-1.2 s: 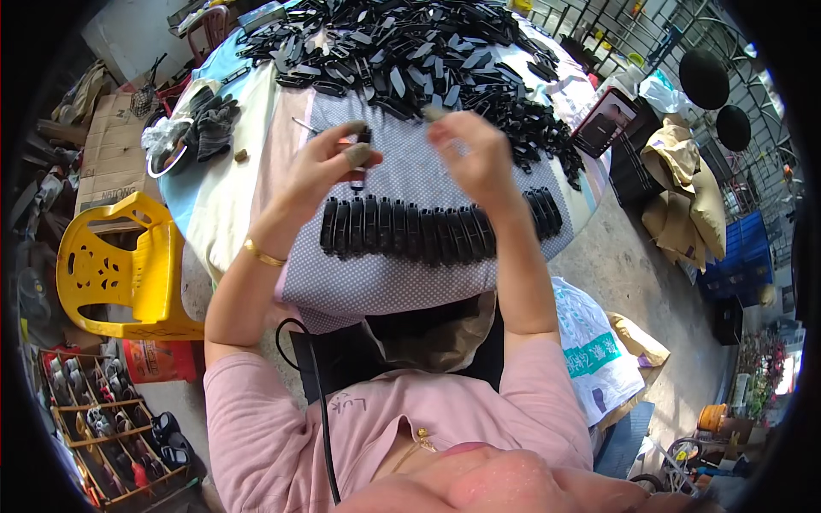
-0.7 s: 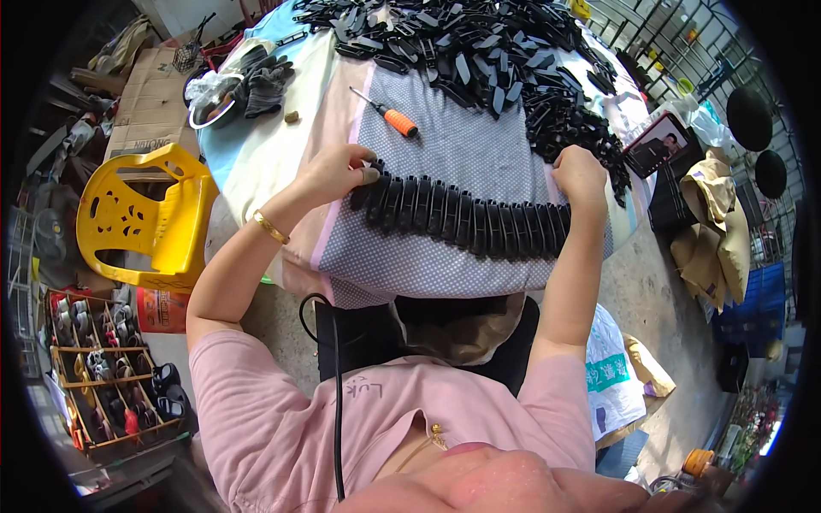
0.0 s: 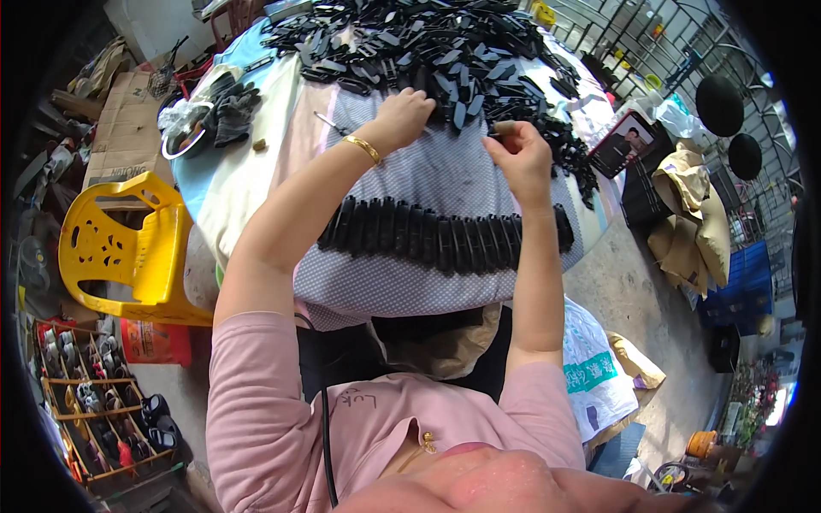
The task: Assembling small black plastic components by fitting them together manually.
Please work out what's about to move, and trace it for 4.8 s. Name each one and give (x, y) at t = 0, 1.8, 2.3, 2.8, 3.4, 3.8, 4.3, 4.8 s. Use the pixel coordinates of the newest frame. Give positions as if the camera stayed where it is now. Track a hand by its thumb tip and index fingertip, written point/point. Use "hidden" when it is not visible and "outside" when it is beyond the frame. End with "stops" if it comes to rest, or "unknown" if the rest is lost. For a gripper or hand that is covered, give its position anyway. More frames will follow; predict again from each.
long black plastic piece: (432, 113) (408, 162) (309, 215) (327, 221) stops
long black plastic piece: hidden hidden hidden hidden (474, 114) (440, 160) (431, 160) (418, 165)
small black plastic clip: (493, 133) (417, 137) hidden hidden hidden hidden hidden hidden
small black plastic clip: hidden hidden hidden (498, 164) (484, 148) (446, 132) (435, 138) (418, 143)
left hand: (418, 120)/(423, 108) (410, 153)/(416, 158) (311, 206)/(321, 190) (397, 148)/(399, 140) (473, 119)/(473, 113) (431, 157)/(443, 144) (425, 159)/(437, 142) (417, 166)/(427, 155)
right hand: (486, 139)/(497, 127) (445, 155)/(445, 142) (504, 169)/(506, 162) (507, 167)/(505, 170) (488, 150)/(495, 149) (457, 143)/(464, 135) (442, 154)/(447, 146) (426, 166)/(430, 157)

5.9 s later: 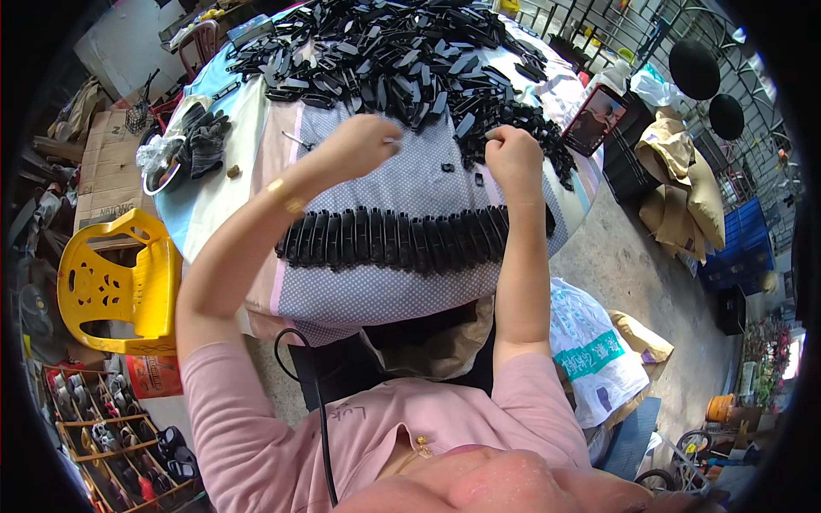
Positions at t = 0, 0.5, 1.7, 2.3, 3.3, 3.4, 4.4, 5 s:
long black plastic piece: hidden (452, 121) (364, 158) (368, 177) (268, 233) (267, 232) hidden (270, 225)
long black plastic piece: hidden hidden hidden hidden hidden hidden (388, 131) (387, 174)
small black plastic clip: (489, 137) (477, 124) (395, 154) (382, 154) hidden hidden hidden hidden
small black plastic clip: hidden hidden hidden hidden (471, 173) (470, 171) (422, 133) (396, 147)
left hand: (396, 149)/(392, 140) (453, 125)/(445, 123) (369, 156)/(380, 143) (378, 170)/(392, 152) (270, 219)/(279, 203) (269, 219)/(278, 202) (380, 122)/(384, 123) (385, 168)/(395, 149)
right hand: (492, 146)/(489, 139) (486, 127)/(482, 116) (403, 161)/(398, 149) (398, 169)/(396, 156) (471, 178)/(477, 172) (471, 179)/(477, 172) (432, 140)/(434, 130) (409, 158)/(411, 150)

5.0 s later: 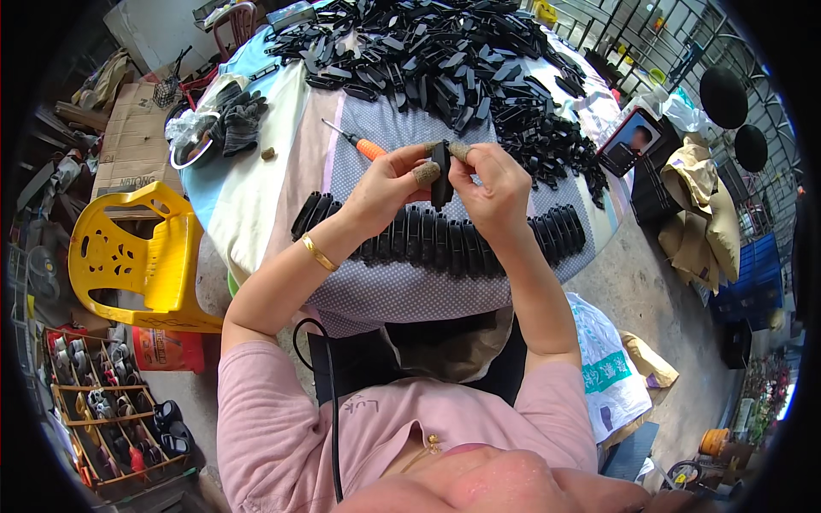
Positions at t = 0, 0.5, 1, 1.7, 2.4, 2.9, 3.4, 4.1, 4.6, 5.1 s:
long black plastic piece: (440, 174) (424, 174) (295, 200) (296, 204) stops
long black plastic piece: hidden hidden hidden (451, 104) (453, 170) (434, 170) (287, 178) hidden hidden (287, 205)
long black plastic piece: hidden hidden hidden hidden hidden hidden hidden (438, 120) (443, 128) (442, 162)
small black plastic clip: (446, 147) (423, 147) hidden hidden hidden hidden hidden hidden hidden hidden
small black plastic clip: hidden hidden (488, 171) (483, 145) (454, 142) (433, 142) hidden hidden hidden hidden
small black plastic clip: hidden hidden hidden hidden hidden hidden (507, 165) (498, 139) (491, 131) (451, 139)
left hand: (432, 167)/(441, 149) (418, 162)/(428, 155) (298, 196)/(300, 181) (437, 124)/(449, 111) (438, 151)/(451, 149) (425, 153)/(438, 150) (289, 170)/(289, 152) (421, 131)/(438, 118) (447, 122)/(446, 116) (448, 169)/(452, 147)
right hand: (457, 160)/(461, 153) (430, 174)/(434, 160) (494, 167)/(493, 160) (489, 148)/(487, 138) (467, 153)/(472, 147) (434, 172)/(440, 159) (511, 170)/(513, 165) (492, 142)/(495, 128) (492, 135)/(492, 124) (459, 156)/(465, 149)

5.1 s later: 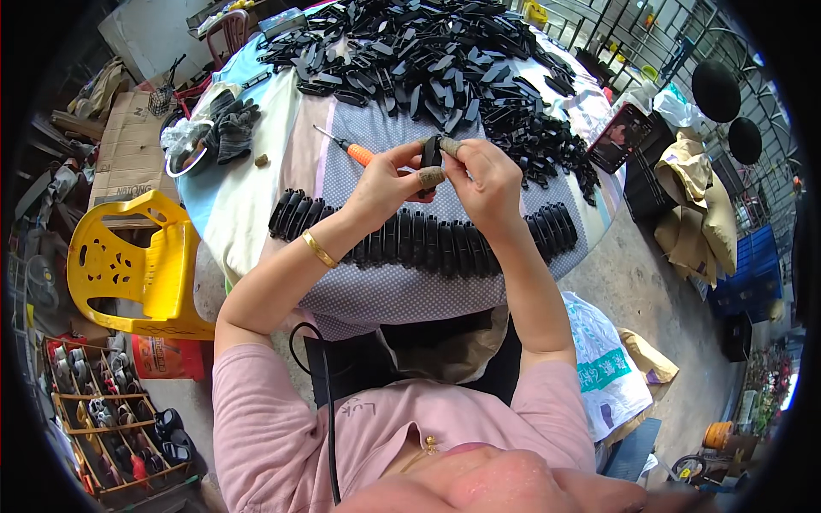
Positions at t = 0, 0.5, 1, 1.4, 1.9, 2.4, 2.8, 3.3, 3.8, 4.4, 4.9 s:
orange-handled screwdriver: (350, 149) (350, 149) (350, 149) (350, 149) (350, 149) (350, 149) (350, 149) (350, 149) (350, 149) (347, 150) (411, 141)
long black plastic piece: (430, 164) (414, 168) (265, 195) (271, 208) stops
long black plastic piece: hidden hidden hidden hidden (439, 106) (423, 148) (421, 172) (415, 178) (401, 175) (245, 205) (264, 203)
small black plastic clip: (439, 141) (419, 142) hidden hidden hidden hidden hidden hidden hidden hidden hidden
small black plastic clip: hidden hidden hidden hidden (467, 181) (450, 141) (431, 154) (416, 154) (402, 149) hidden hidden
left hand: (437, 171)/(440, 149) (418, 172)/(423, 157) (265, 190)/(269, 181) (271, 184)/(273, 177) (431, 118)/(440, 114) (426, 163)/(423, 143) (404, 160)/(416, 138) (401, 165)/(414, 147) (386, 160)/(399, 142) (252, 187)/(258, 180) (263, 186)/(264, 176)
right hand: (447, 157)/(453, 151) (432, 173)/(430, 161) (484, 159)/(483, 155) (485, 175)/(485, 171) (478, 182)/(473, 183) (459, 148)/(463, 140) (431, 164)/(438, 155) (427, 174)/(428, 159) (406, 183)/(414, 162) (354, 156)/(355, 144) (404, 136)/(396, 120)

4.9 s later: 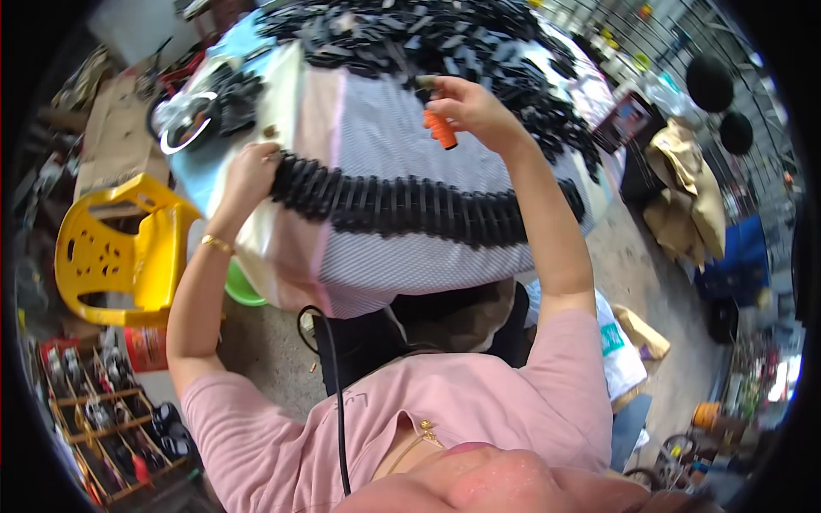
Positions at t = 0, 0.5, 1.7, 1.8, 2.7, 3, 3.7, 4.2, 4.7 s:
orange-handled screwdriver: (432, 113) (605, 166) (576, 177) (574, 177) (571, 177) (571, 176) (553, 184) (543, 182) (540, 184)
left hand: (272, 157)/(273, 147) (585, 133)/(573, 114) (617, 148)/(606, 151) (615, 147)/(605, 150) (612, 145)/(595, 151) (611, 143)/(594, 148) (586, 135)/(574, 146) (574, 129)/(567, 144) (574, 136)/(564, 144)
right hand: (429, 107)/(418, 92) (613, 138)/(595, 153) (591, 143)/(577, 152) (590, 143)/(576, 152) (580, 141)/(566, 150) (575, 143)/(569, 147) (553, 143)/(545, 146) (540, 139)/(536, 139) (538, 143)/(529, 152)

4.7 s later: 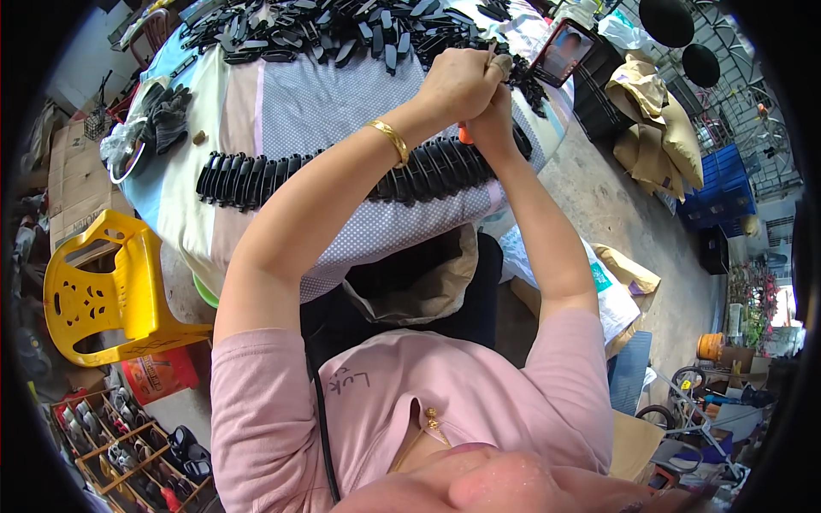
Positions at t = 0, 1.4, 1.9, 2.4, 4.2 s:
orange-handled screwdriver: (470, 123) (443, 129) (425, 133) (408, 134) (343, 130)
left hand: (499, 66)/(492, 77) (474, 71)/(467, 80) (453, 71)/(449, 82) (430, 71)/(432, 79) (348, 62)/(359, 76)
right hand: (459, 81)/(453, 93) (434, 84)/(429, 90) (409, 85)/(407, 96) (403, 82)/(401, 84) (320, 87)/(322, 100)

